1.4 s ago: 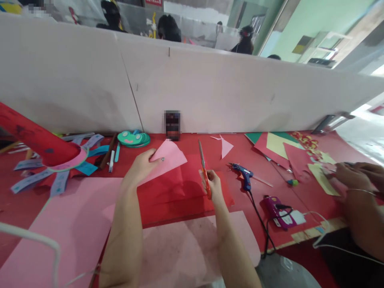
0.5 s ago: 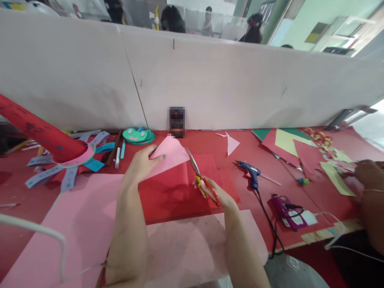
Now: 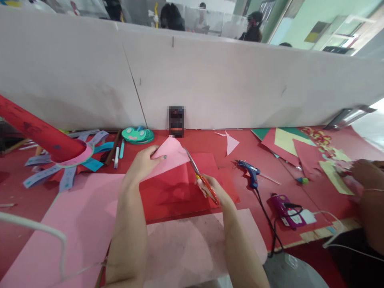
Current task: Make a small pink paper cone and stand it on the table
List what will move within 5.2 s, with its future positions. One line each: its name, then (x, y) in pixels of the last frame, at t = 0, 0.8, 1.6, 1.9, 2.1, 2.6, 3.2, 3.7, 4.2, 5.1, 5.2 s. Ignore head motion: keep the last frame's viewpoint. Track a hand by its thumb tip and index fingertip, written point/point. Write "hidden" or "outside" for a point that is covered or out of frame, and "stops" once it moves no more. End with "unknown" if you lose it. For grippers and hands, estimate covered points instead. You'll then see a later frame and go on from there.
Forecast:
pink paper cone: (163, 161) (164, 161) (170, 169) (171, 170) (170, 170) (170, 169) (170, 169) (170, 171) stops
scissors with orange and yellow handles: (200, 175) (202, 171) (200, 176) (201, 176) (200, 176) (200, 175) (200, 175) (201, 173) (201, 175) (215, 163) (216, 165)
left hand: (166, 155)/(163, 153) (166, 155)/(164, 153) (175, 163)/(171, 163) (175, 164)/(173, 163) (175, 163)/(173, 163) (176, 163)/(173, 162) (175, 164)/(173, 162) (176, 166)/(175, 163) (177, 167)/(176, 165) (174, 167)/(171, 167) (172, 169)/(170, 168)
right hand: (196, 180)/(200, 185) (199, 179)/(201, 181) (199, 182)/(197, 184) (199, 181)/(197, 184) (198, 181)/(197, 184) (196, 179)/(198, 186) (195, 181)/(202, 185) (197, 181)/(201, 183) (196, 181)/(201, 184) (210, 170)/(213, 170) (214, 172)/(216, 167)

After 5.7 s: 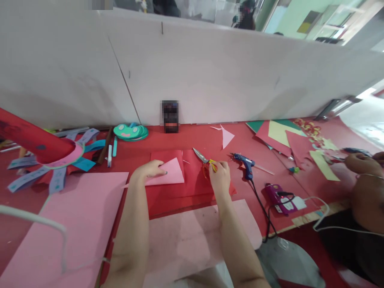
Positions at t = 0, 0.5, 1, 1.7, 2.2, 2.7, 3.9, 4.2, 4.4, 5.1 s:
pink paper cone: (166, 175) (166, 175) (165, 175) (171, 175) (183, 165) (182, 155) (176, 158) (174, 159) (174, 163) (188, 153)
left hand: (166, 172)/(166, 170) (166, 173)/(166, 171) (166, 173)/(167, 171) (172, 172)/(172, 167) (174, 144)/(169, 133) (166, 141)/(166, 142) (148, 132)/(157, 128) (142, 131)/(152, 126) (136, 132)/(148, 127) (174, 137)/(175, 139)
right hand: (212, 164)/(212, 163) (179, 159)/(178, 162) (189, 161)/(187, 164) (191, 161)/(189, 165) (196, 160)/(197, 163) (199, 159)/(198, 160) (193, 162)/(192, 159) (194, 162)/(191, 158) (197, 162)/(190, 157) (199, 165)/(196, 154)

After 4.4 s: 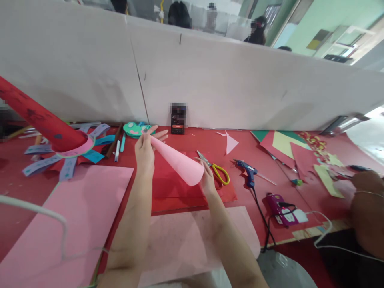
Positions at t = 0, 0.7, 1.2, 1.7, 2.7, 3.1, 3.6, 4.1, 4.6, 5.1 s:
pink paper cone: (179, 162) (193, 154) (181, 148) (171, 143) (148, 125) (163, 128) (159, 127) stops
scissors with orange and yellow handles: (212, 166) (212, 166) (213, 167) (210, 165) (188, 184) (189, 184) stops
left hand: (148, 129)/(158, 125) (181, 137)/(182, 140) (184, 140)/(183, 141) (173, 135)/(173, 135) (151, 118)/(148, 117) (170, 124)/(165, 121) (167, 123)/(161, 121) (163, 123)/(157, 121) (161, 123)/(161, 121) (161, 123)/(162, 120)
right hand: (201, 163)/(194, 158) (202, 167)/(200, 156) (208, 168)/(205, 158) (211, 175)/(216, 164) (181, 194)/(183, 177) (181, 192)/(186, 177) (180, 192)/(186, 179) (180, 195)/(185, 179) (185, 193)/(187, 180) (186, 191)/(187, 180)

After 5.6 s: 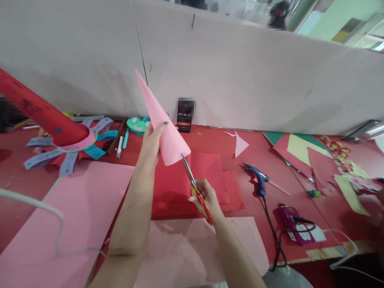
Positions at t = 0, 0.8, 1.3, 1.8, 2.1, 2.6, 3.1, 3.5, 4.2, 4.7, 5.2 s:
left hand: (168, 121)/(167, 117) (163, 119)/(163, 118) (161, 120)/(161, 119) (164, 121)/(164, 119) (168, 119)/(164, 119) (162, 120)/(159, 118) (164, 122)/(162, 118) (164, 122)/(163, 118) (172, 123)/(163, 119) (161, 121)/(156, 114) (168, 122)/(163, 113)

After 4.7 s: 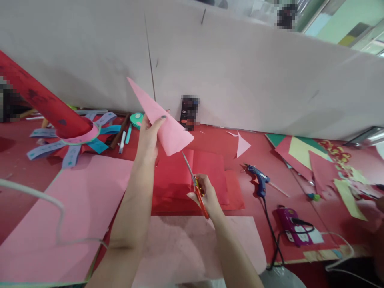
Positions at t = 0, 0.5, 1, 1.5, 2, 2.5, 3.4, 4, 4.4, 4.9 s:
left hand: (166, 116)/(161, 110) (173, 118)/(168, 109) (176, 120)/(170, 110) (176, 120)/(171, 111) (175, 117)/(168, 114) (168, 118)/(165, 113) (174, 122)/(172, 116) (173, 122)/(172, 116) (174, 116)/(167, 115) (167, 114)/(162, 112)

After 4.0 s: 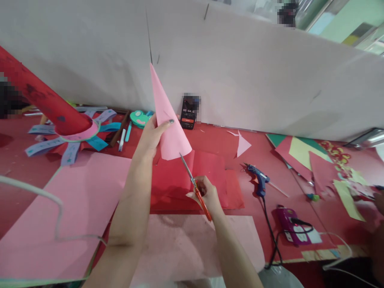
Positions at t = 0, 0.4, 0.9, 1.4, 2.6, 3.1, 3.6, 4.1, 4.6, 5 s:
pink paper cone: (168, 120) (167, 120) (163, 118) (158, 116) (170, 119) (170, 119) (171, 119) (162, 120) stops
left hand: (174, 121)/(172, 114) (175, 114)/(168, 113) (168, 112)/(163, 110) (161, 109)/(158, 107) (175, 114)/(173, 113) (175, 114)/(173, 112) (177, 115)/(175, 113) (163, 112)/(159, 111) (161, 111)/(158, 108) (166, 113)/(163, 107)

